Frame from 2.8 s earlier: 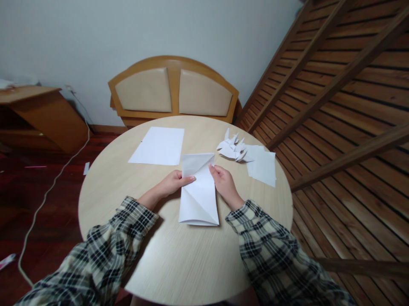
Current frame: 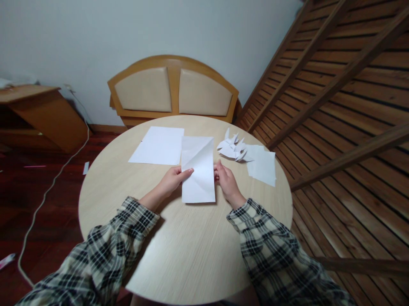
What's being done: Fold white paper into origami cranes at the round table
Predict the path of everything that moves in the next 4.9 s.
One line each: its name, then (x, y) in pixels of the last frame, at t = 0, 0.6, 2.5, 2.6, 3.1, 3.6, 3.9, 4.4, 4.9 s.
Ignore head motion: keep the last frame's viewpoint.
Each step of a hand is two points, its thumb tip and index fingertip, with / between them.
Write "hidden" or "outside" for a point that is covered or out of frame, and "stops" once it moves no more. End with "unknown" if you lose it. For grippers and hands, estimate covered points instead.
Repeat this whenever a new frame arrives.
folded white paper: (197, 170) (193, 164) (205, 157) (207, 156) (202, 157) (205, 155) (208, 156) (213, 153) (215, 153)
left hand: (194, 171)/(195, 175) (190, 167)/(190, 169) (193, 168)/(191, 178) (195, 170)/(194, 180) (197, 171)/(196, 178) (195, 169)/(190, 180) (199, 173)/(196, 182) (200, 174)/(195, 187) (200, 178)/(193, 191)

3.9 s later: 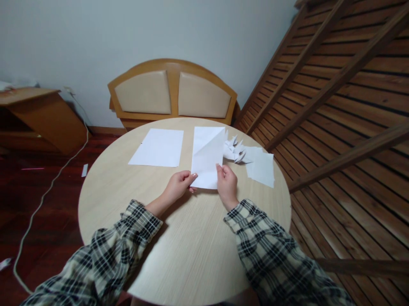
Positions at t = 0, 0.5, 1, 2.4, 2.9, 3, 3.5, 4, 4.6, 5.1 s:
folded white paper: (207, 158) (212, 155) (214, 155) (197, 165) (197, 166) (197, 166) (191, 172) (195, 180) (199, 187) (198, 193)
left hand: (199, 175)/(195, 184) (200, 176)/(194, 189) (199, 180)/(193, 192) (189, 168)/(189, 180) (188, 167)/(186, 179) (187, 166)/(186, 177) (187, 165)/(187, 169) (193, 172)/(192, 177) (195, 172)/(192, 182) (189, 169)/(186, 176)
right hand: (218, 165)/(219, 176) (223, 163)/(224, 175) (224, 163)/(226, 175) (209, 170)/(213, 180) (208, 169)/(213, 180) (208, 169)/(213, 180) (203, 173)/(211, 184) (204, 173)/(203, 180) (207, 170)/(205, 178) (203, 174)/(203, 182)

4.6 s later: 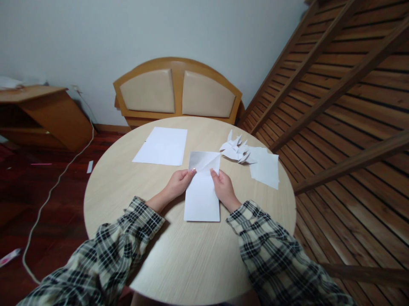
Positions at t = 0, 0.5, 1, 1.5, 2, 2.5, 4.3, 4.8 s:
folded white paper: (203, 186) (201, 192) (202, 193) (200, 195) (201, 192) (205, 186) (215, 174) (219, 171)
left hand: (198, 171)/(195, 182) (193, 168)/(189, 176) (188, 163)/(184, 173) (184, 162)/(181, 172) (181, 157)/(183, 172) (196, 171)/(190, 184) (203, 185)/(190, 196) (202, 184)/(189, 198)
right hand: (211, 170)/(209, 178) (206, 173)/(206, 181) (205, 175)/(208, 184) (204, 175)/(207, 184) (207, 174)/(208, 182) (211, 169)/(210, 178) (227, 164)/(221, 167) unknown

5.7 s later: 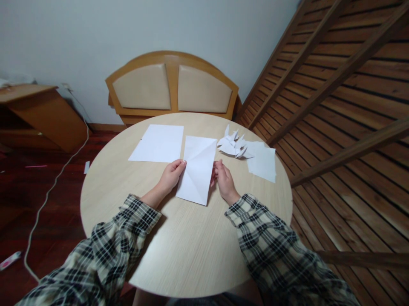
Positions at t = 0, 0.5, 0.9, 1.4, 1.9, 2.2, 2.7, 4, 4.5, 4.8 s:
folded white paper: (197, 170) (196, 168) (200, 168) (203, 176) (203, 171) (204, 169) (196, 181) (200, 177) stops
left hand: (187, 164)/(186, 169) (188, 164)/(187, 167) (189, 168)/(190, 165) (189, 168)/(192, 164) (189, 162)/(194, 166) (194, 169)/(191, 172) (191, 169)/(191, 170) (194, 170)/(194, 174) (193, 168)/(191, 176) (193, 168)/(191, 177)
right hand: (219, 161)/(209, 170) (205, 168)/(204, 166) (210, 165)/(209, 168) (212, 167)/(208, 165) (219, 165)/(212, 161) (220, 165)/(213, 163) (215, 158)/(208, 161) (201, 170)/(203, 167) stops

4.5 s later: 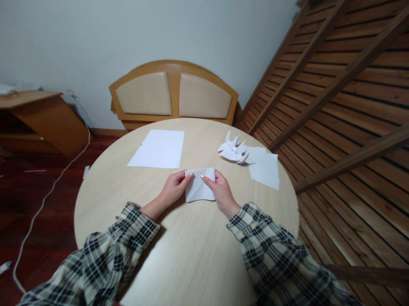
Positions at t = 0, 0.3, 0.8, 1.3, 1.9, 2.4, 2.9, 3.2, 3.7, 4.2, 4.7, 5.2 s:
folded white paper: (200, 184) (201, 185) (200, 184) (199, 184) (199, 185) (200, 187) (199, 186) (197, 183) (198, 181) (199, 181) (196, 175) (193, 172)
left hand: (193, 175)/(191, 183) (193, 174)/(191, 184) (192, 173)/(190, 182) (190, 172)/(191, 179) (190, 172)/(190, 180) (191, 172)/(187, 183) (188, 171)/(184, 182) (185, 169)/(182, 179) (186, 168)/(184, 179) (188, 169)/(186, 179) (181, 165)/(181, 174) (178, 164)/(179, 172)
right hand: (202, 176)/(204, 173) (202, 177)/(204, 173) (201, 177)/(204, 174) (203, 174)/(205, 176) (214, 169)/(212, 180) (215, 170)/(214, 180) (214, 168)/(213, 180) (210, 170)/(210, 181) (210, 170)/(212, 181) (211, 169)/(214, 180) (211, 170)/(211, 181) (208, 172)/(212, 185)

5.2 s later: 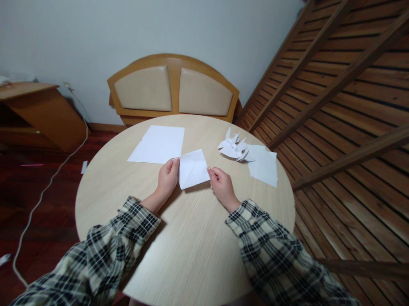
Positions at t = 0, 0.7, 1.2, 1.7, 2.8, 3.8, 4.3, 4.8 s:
folded white paper: (194, 168) (197, 174) (197, 175) (199, 178) (199, 179) (197, 182) (199, 183) (200, 186)
left hand: (179, 160)/(179, 168) (184, 163)/(183, 172) (185, 163)/(183, 173) (187, 165)/(186, 175) (189, 166)/(187, 176) (189, 167)/(187, 174) (191, 170)/(189, 174) (196, 175)/(192, 178)
right hand: (208, 169)/(212, 181) (208, 170)/(206, 175) (208, 169)/(206, 175) (210, 168)/(209, 172) (211, 167)/(213, 172) (212, 167)/(212, 172) (211, 167)/(212, 171) (206, 170)/(208, 173)

